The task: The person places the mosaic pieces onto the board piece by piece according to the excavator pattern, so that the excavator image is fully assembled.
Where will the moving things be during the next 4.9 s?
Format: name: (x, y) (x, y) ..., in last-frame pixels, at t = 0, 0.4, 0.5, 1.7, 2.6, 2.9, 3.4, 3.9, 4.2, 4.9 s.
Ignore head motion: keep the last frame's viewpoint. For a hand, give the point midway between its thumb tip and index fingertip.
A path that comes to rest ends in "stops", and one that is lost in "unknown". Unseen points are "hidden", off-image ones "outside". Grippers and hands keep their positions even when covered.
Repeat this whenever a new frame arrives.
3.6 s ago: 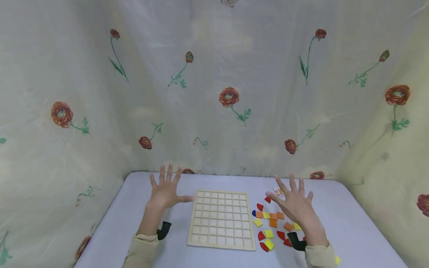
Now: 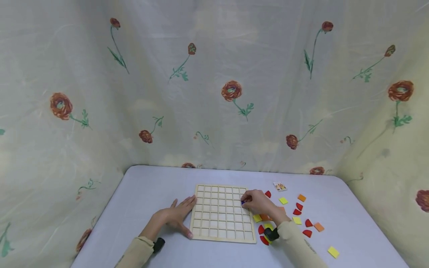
yellow square tile: (257, 218) (257, 218) (257, 218) (257, 218) (257, 218) (253, 212) (245, 210) stops
right hand: (244, 199) (244, 198) (244, 198) (264, 212) (258, 214) (254, 208) (248, 206) (248, 205) (261, 206) (266, 213)

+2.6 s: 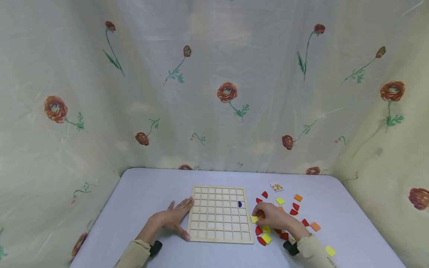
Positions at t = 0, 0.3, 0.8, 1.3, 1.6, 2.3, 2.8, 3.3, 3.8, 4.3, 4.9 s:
yellow square tile: (254, 219) (250, 213) (242, 211) stops
orange square tile: (261, 217) (261, 217) (261, 217) (261, 217) (261, 217) (262, 218) (255, 209) (236, 203) stops
right hand: (255, 214) (251, 209) (245, 206) (245, 206) (258, 207) (263, 214) (254, 206) (238, 199) (236, 199) (242, 198) (254, 200)

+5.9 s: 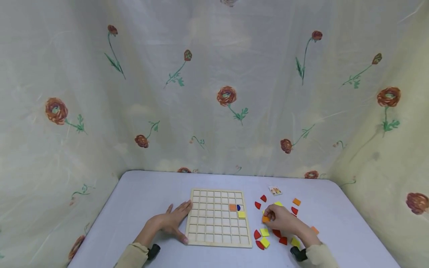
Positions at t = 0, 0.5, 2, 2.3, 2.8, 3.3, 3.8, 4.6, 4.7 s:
orange square tile: (266, 220) (238, 213) (233, 214) stops
orange square tile: hidden hidden (274, 215) (275, 216) (274, 216) (256, 213) (230, 213) (225, 214) (225, 213)
right hand: (265, 215) (240, 209) (272, 210) (275, 212) (273, 212) (255, 209) (232, 209) (228, 208) (230, 207)

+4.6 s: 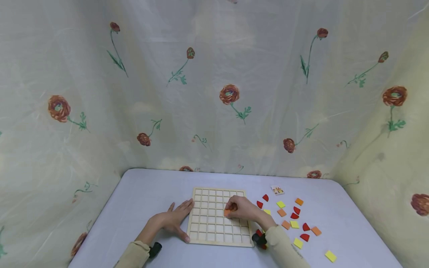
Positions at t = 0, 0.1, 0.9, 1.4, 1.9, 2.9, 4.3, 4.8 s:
orange square tile: (282, 212) (282, 212) (281, 212) (278, 211) (238, 209) (219, 213) stops
right hand: (230, 207) (232, 206) (281, 207) (278, 207) (241, 205) (223, 208) (286, 219) (282, 218)

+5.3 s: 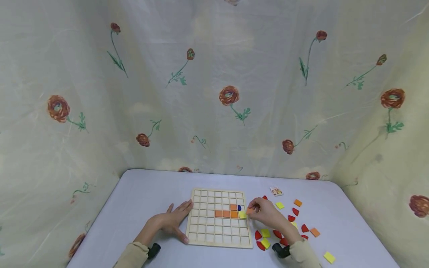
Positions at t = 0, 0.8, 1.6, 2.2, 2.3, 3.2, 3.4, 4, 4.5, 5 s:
orange square tile: (250, 211) (219, 207) stops
red quarter-circle piece: (259, 205) (259, 205) (259, 205) hidden hidden (257, 205) (256, 207) (242, 204) (226, 207) (226, 207)
right hand: (250, 206) (222, 202) (222, 201) (250, 198) (255, 198) (259, 199) (258, 202) (245, 201) (230, 202) (229, 202)

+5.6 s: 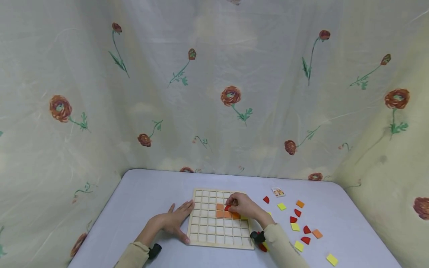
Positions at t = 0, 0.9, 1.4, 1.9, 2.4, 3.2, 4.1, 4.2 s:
right hand: (231, 202) (268, 210) (273, 216) (272, 216) (272, 216) (273, 216) (278, 226) (278, 227)

